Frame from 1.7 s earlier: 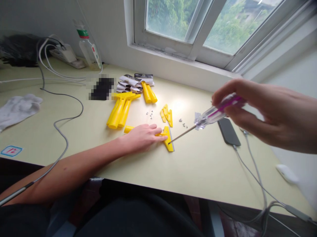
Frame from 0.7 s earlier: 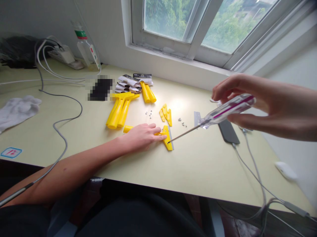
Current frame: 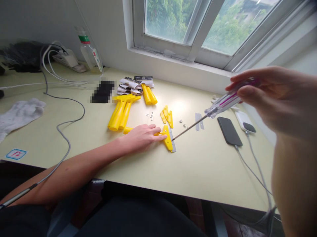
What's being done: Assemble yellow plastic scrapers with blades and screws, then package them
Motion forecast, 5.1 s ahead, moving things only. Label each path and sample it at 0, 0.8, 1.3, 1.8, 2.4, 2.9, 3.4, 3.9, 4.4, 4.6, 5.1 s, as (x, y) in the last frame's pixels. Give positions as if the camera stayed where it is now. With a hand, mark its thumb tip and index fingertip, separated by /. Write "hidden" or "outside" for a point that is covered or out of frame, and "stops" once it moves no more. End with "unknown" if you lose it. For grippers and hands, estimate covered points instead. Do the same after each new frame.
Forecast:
screwdriver with clear purple handle: (213, 111) (219, 103) (222, 101) (226, 99) (243, 110) (203, 127) (209, 124) (206, 126) (206, 124) (206, 125) (208, 127)
yellow scraper handle: (158, 134) (157, 142) (149, 142) (149, 142) (158, 144) (169, 126) (188, 120) (185, 121) (186, 117) (186, 118) (153, 120)
left hand: (155, 139)/(166, 138) (150, 143)/(157, 142) (173, 131)/(175, 124) (179, 130)/(177, 132) (167, 140)/(164, 132) (167, 133)/(166, 127) (183, 125)/(184, 119) (181, 124)/(181, 118) (182, 122)/(181, 115) (182, 122)/(180, 116) (169, 113)/(166, 107)
right hand: (234, 93)/(234, 79) (247, 75)/(240, 74) (252, 73)/(244, 71) (258, 72)/(249, 71) (261, 79)/(246, 79) (180, 119)/(180, 115) (188, 117)/(188, 111) (186, 116)/(187, 118) (186, 112)/(184, 110) (184, 113)/(183, 113) (187, 119)/(187, 119)

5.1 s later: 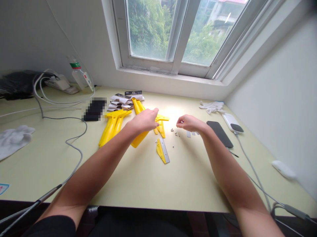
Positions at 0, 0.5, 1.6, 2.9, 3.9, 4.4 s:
screwdriver with clear purple handle: (197, 133) (219, 145) (229, 152) (244, 150) (247, 153) (249, 158)
yellow scraper handle: (144, 133) (110, 130) (111, 133) stops
yellow clamp plate: (160, 151) (160, 151) (167, 151) (160, 128) hidden hidden
metal scraper blade: (165, 151) (165, 151) (173, 144) (185, 132) (187, 131) (191, 132)
left hand: (158, 124)/(155, 119) (123, 117)/(114, 115) (156, 137)/(150, 136) (164, 135)/(164, 120) (153, 168)/(159, 147) (151, 149)/(149, 132)
right hand: (177, 127)/(178, 128) (169, 148)/(165, 138) (174, 158)/(170, 141) (183, 136)/(187, 129) (189, 133)/(192, 127) (189, 132)/(192, 127)

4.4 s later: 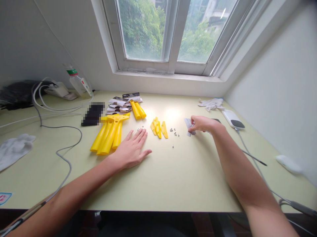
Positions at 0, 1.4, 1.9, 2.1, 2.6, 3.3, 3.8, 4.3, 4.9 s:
screwdriver with clear purple handle: (249, 155) (189, 155) stops
metal scraper blade: (191, 131) (184, 126) (184, 126) (184, 126) hidden hidden hidden hidden hidden
yellow scraper with blade: (140, 109) (140, 109) (140, 109) (140, 109) (155, 100) (158, 129) (149, 127) (149, 132) (152, 135)
black and white cardboard sleeve: (132, 97) (132, 97) (132, 97) (132, 97) (150, 92) (144, 117) (154, 132) (153, 135) (153, 145)
right hand: (189, 131)/(192, 125) (158, 151)/(162, 154) (153, 126)/(154, 125) (140, 109)/(144, 111) (157, 105)/(160, 105) (165, 143)/(164, 134) (164, 145)/(163, 137) (177, 128)/(174, 121) (154, 135)/(157, 138)

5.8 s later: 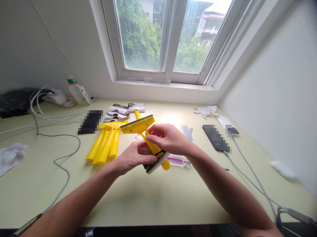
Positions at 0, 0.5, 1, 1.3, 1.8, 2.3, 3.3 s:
screwdriver with clear purple handle: (187, 163) (187, 163) (187, 163) (187, 163) (187, 163) (209, 138) (197, 119)
yellow scraper with blade: (150, 140) (195, 95) (164, 122) (156, 126) (143, 132) (153, 161) (154, 168)
black and white cardboard sleeve: (156, 162) (153, 153) (119, 108) (116, 109) stops
left hand: (158, 160)/(160, 148) (149, 148)/(156, 140) (117, 103)/(114, 103) (133, 110)/(137, 109) (151, 138)/(149, 128) (145, 166)/(153, 163) (157, 175)/(163, 169)
right hand: (149, 137)/(150, 140) (201, 95)/(195, 92) (165, 112)/(164, 113) (158, 116)/(159, 118) (160, 144)/(159, 139) (192, 125)/(194, 126) (202, 100)/(210, 90)

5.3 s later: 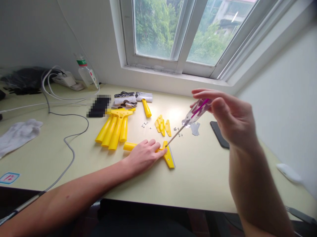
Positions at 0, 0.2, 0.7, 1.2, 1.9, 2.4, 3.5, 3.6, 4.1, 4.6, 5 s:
screwdriver with clear purple handle: hidden (182, 118) (188, 120) (189, 118) (189, 120) hidden (198, 114) (201, 110) (203, 131) stops

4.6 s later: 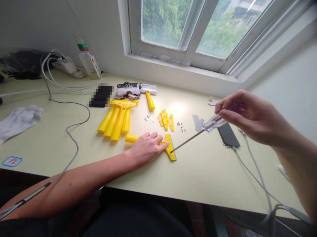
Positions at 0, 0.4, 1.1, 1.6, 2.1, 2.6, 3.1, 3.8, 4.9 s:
screwdriver with clear purple handle: (208, 126) (210, 127) (208, 135) (206, 129) stops
right hand: (220, 114)/(224, 111) (220, 111)/(228, 111) (221, 129)/(218, 117) (218, 91)/(211, 107) unknown

